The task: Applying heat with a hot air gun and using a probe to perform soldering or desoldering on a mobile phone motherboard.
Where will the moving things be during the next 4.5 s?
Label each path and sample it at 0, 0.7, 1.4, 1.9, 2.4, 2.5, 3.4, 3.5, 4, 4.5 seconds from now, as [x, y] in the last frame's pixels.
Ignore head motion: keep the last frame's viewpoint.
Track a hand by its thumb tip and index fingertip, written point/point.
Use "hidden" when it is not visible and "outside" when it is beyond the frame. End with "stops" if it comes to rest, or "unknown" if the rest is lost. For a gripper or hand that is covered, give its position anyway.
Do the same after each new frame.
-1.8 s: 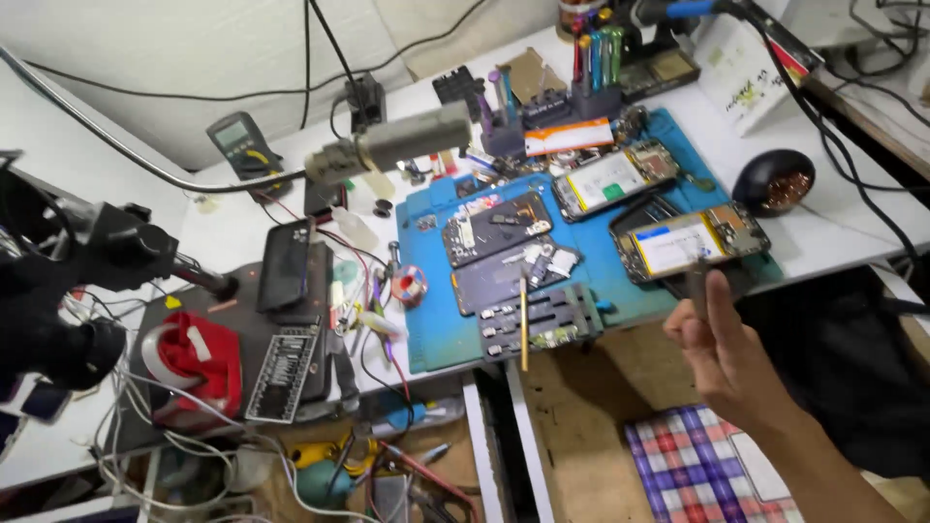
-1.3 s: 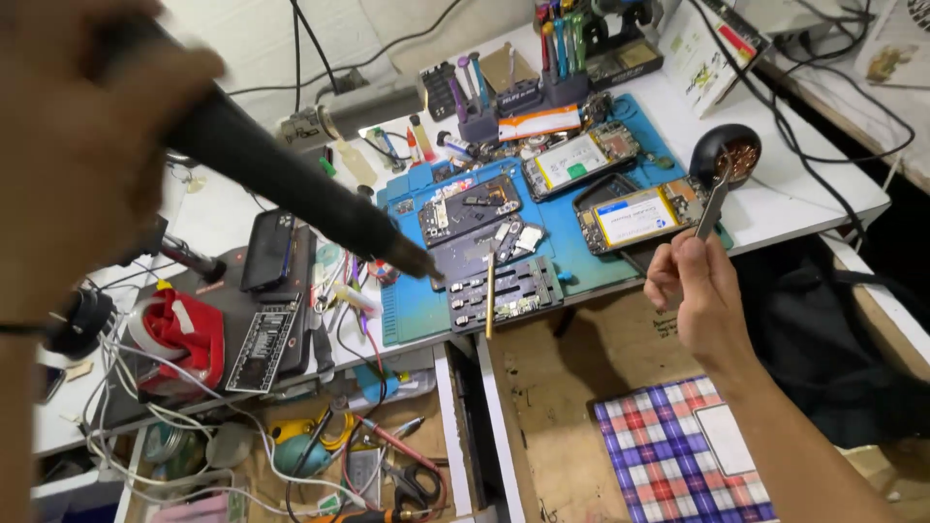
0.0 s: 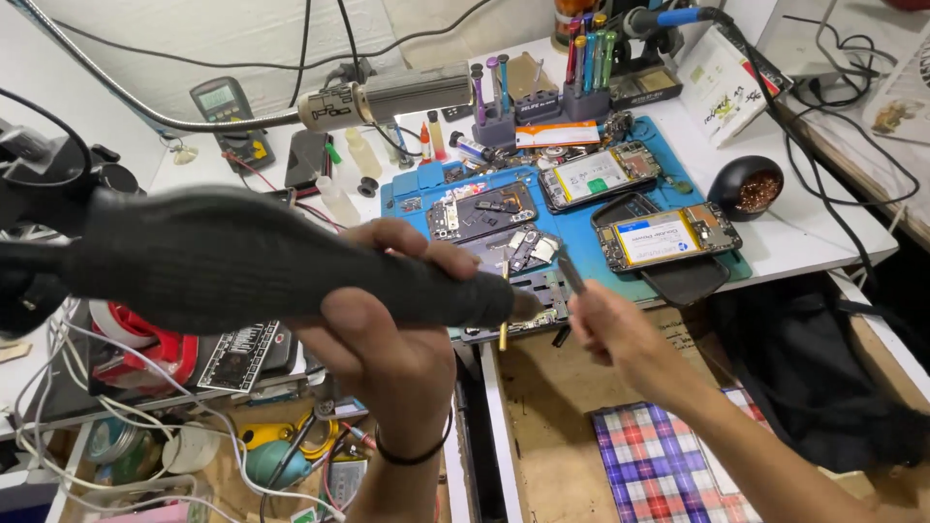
black hot air gun: [283, 269] [449, 194] [470, 199] [475, 203] [482, 199] [478, 201] [485, 200] stops
curved metal tweezers: [570, 273] [579, 363] [574, 355] stops
left hand: [340, 283]/[294, 231] [486, 216]/[477, 208] [516, 228]/[497, 220] [521, 232]/[492, 205] [530, 234]/[494, 201] [527, 234]/[481, 196] [535, 236]/[490, 200] [535, 235]/[492, 198] [536, 237]/[493, 201] [536, 238]/[487, 197]
right hand: [581, 297]/[581, 346] [604, 366]/[615, 370] [598, 361]/[614, 370] stops

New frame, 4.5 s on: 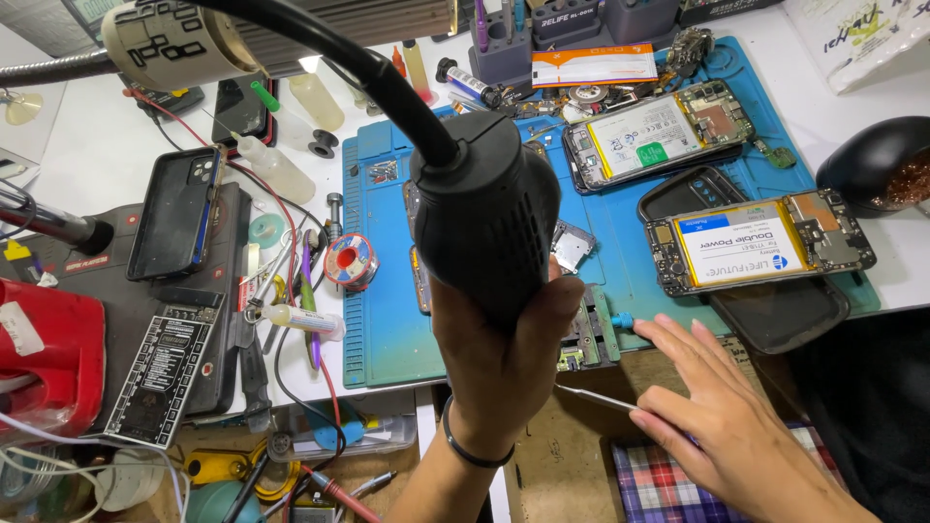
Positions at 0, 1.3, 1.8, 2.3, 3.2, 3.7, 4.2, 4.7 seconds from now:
curved metal tweezers: [603, 398] [614, 418] [607, 411] [601, 400] [602, 398] stops
left hand: [571, 279]/[489, 202] [574, 283]/[495, 207] [576, 282]/[500, 209] [575, 282]/[497, 204] [576, 283]/[496, 200] [569, 280]/[503, 215] [574, 281]/[509, 218] [579, 282]/[504, 203]
right hand: [637, 415]/[659, 425] [647, 434]/[634, 390] [642, 412]/[630, 388] [634, 407]/[622, 380] [636, 403]/[623, 381] [635, 397]/[621, 378] stops

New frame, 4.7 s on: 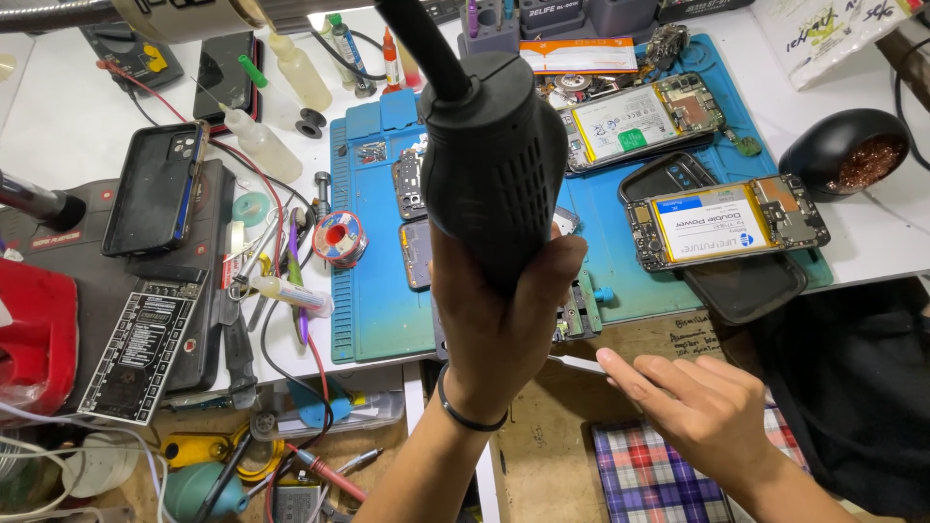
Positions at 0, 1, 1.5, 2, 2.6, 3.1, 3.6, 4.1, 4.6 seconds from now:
black hot air gun: [493, 169] [508, 178] [505, 180] [512, 181] [503, 175] [500, 172] stops
left hand: [571, 242]/[501, 169] [582, 244]/[505, 167] [580, 243]/[503, 173] [584, 244]/[516, 192] [575, 237]/[509, 178] [571, 232]/[509, 184] [576, 236]/[509, 186] [571, 235]/[504, 182] [571, 234]/[493, 169]

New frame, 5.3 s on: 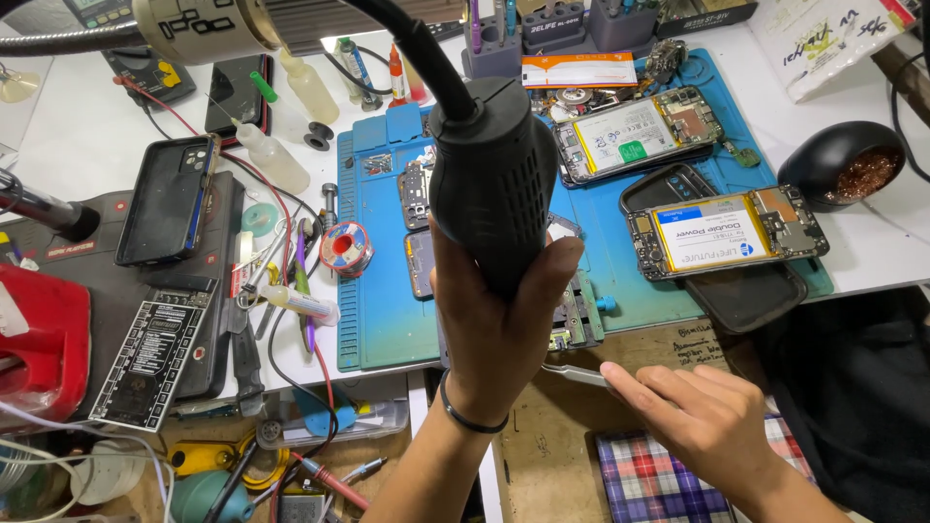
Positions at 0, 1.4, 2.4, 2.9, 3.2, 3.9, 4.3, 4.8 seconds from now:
curved metal tweezers: [584, 375] [594, 399] [588, 377] stops
right hand: [641, 370]/[607, 363] [618, 400]/[649, 410] [616, 384]/[631, 380] [611, 384]/[632, 390] [611, 385]/[634, 391] [612, 393]/[638, 405] stops

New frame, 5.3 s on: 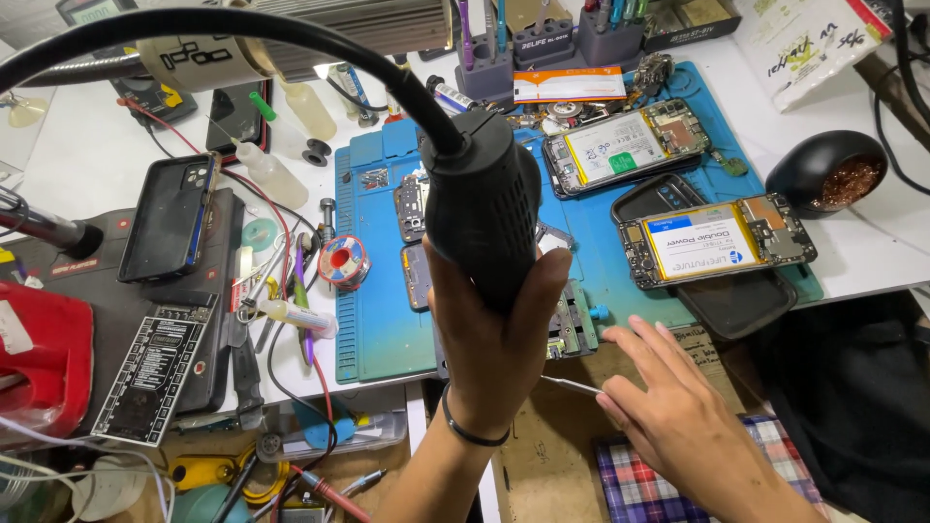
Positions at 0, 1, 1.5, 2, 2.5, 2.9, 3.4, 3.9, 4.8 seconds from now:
left hand: [556, 257]/[480, 205] [566, 258]/[496, 215] [560, 254]/[482, 204] [559, 254]/[483, 205] [560, 254]/[482, 202] [559, 255]/[483, 208] [560, 253]/[482, 202] [559, 256]/[483, 207] [562, 254]/[488, 210]

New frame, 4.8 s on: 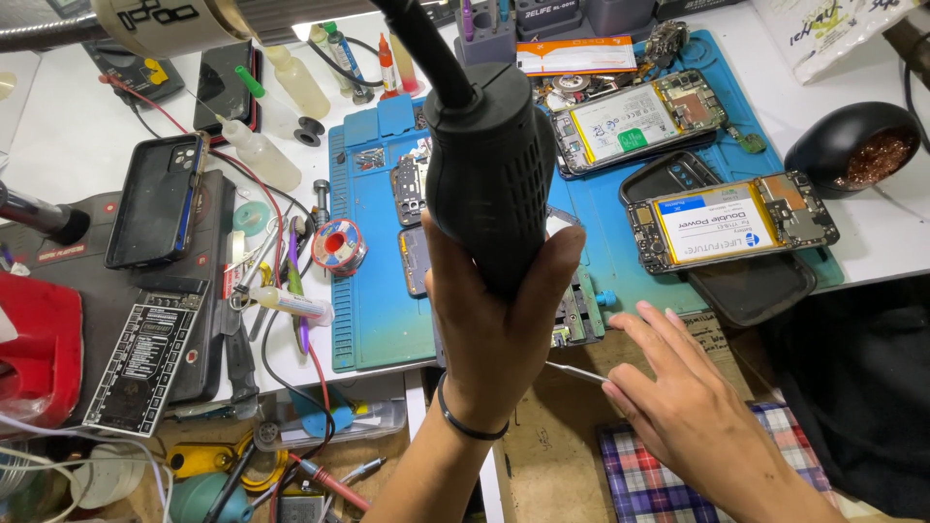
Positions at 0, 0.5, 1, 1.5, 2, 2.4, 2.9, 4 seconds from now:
black hot air gun: [490, 176] [493, 180] [468, 155] [477, 172] [473, 172] [476, 174] stops
left hand: [569, 237]/[489, 189] [573, 238]/[498, 195] [559, 221]/[476, 168] [559, 225]/[485, 179] [555, 228]/[479, 186] [559, 229]/[486, 183] stops

